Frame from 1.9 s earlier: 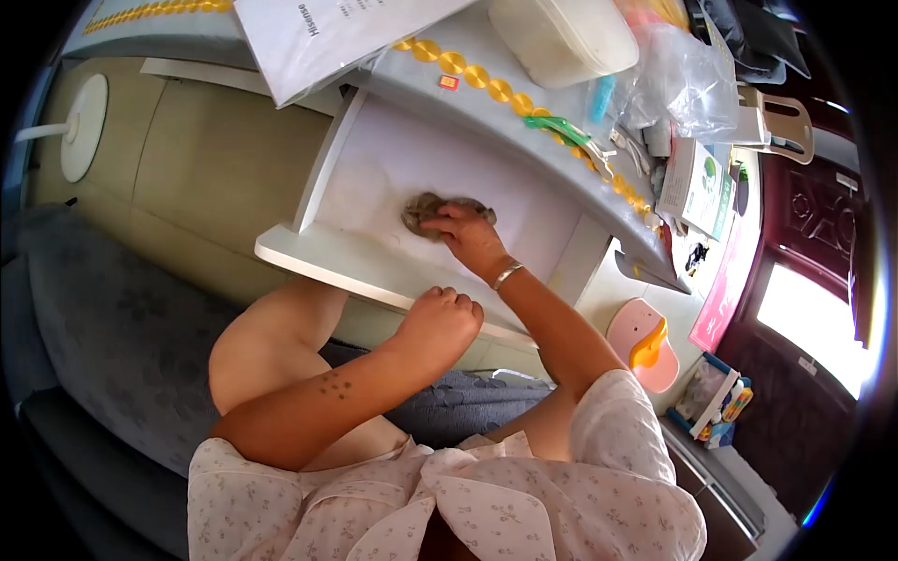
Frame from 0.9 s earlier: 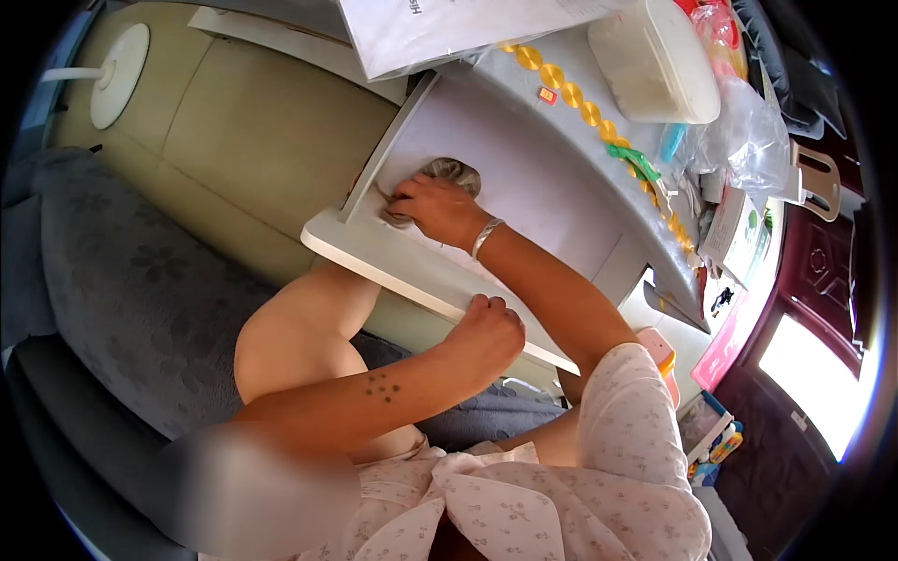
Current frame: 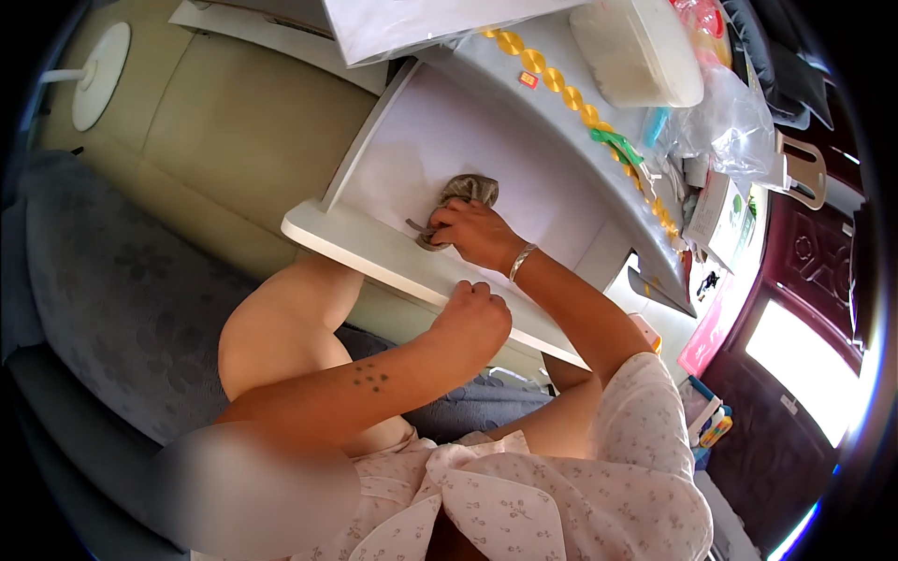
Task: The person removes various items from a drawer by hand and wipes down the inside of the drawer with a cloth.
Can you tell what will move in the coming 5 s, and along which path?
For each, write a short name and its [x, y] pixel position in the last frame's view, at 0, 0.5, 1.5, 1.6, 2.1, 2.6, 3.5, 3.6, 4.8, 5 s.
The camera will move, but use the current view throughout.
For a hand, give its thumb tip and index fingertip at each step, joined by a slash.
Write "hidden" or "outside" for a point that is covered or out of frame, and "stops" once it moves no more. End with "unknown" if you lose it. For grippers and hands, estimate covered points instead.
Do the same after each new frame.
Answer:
gray-brown cleaning cloth: [459, 205] [489, 199] [477, 202] [483, 188] stops
small thin wire scrap: hidden [439, 245] [439, 245] [439, 245] [472, 245] [515, 245] hidden hidden [664, 365] [666, 365]
left hand: [479, 330]/[484, 320] [475, 331]/[482, 321] [478, 330]/[483, 320] [478, 331]/[484, 320] [480, 328]/[484, 318] [487, 322]/[491, 319] [573, 339]/[567, 321] [579, 337]/[575, 323] [670, 360]/[661, 360] [668, 356]/[659, 358]
right hand: [461, 241]/[440, 247] [494, 219]/[484, 198] [485, 211]/[494, 181] [496, 205]/[501, 172] [451, 250]/[448, 250] [517, 250]/[510, 252] [697, 374]/[696, 371] [691, 375]/[693, 367] [668, 365]/[659, 365] [675, 369]/[664, 367]

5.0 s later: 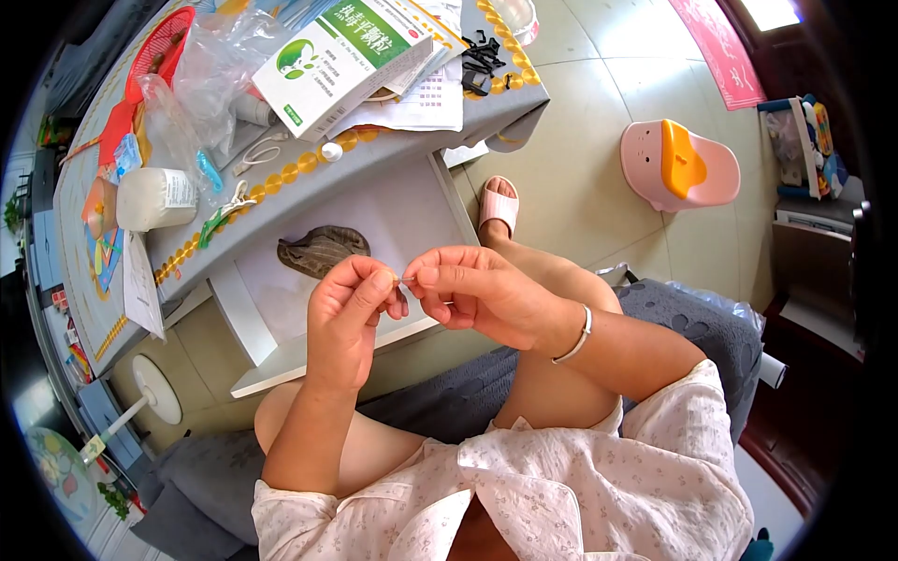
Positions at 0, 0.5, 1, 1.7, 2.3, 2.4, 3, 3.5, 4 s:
gray-brown cleaning cloth: [324, 251] [324, 251] [324, 251] [324, 251] [324, 251] [317, 257] [343, 278] [385, 292] [389, 293]
left hand: [383, 274]/[388, 282] [393, 275]/[403, 282] [401, 292]/[404, 280] [393, 305]/[389, 287] [389, 348]/[388, 328] [393, 347]/[394, 327] [389, 346]/[389, 331] [395, 348]/[395, 336] [359, 351]/[345, 339]
right hand: [430, 262]/[411, 279] [424, 274]/[416, 288] [589, 21]/[578, 30] outside [318, 279]/[286, 263] [311, 268]/[283, 258] [329, 309]/[321, 325] [374, 299]/[358, 307] [350, 296]/[347, 309]

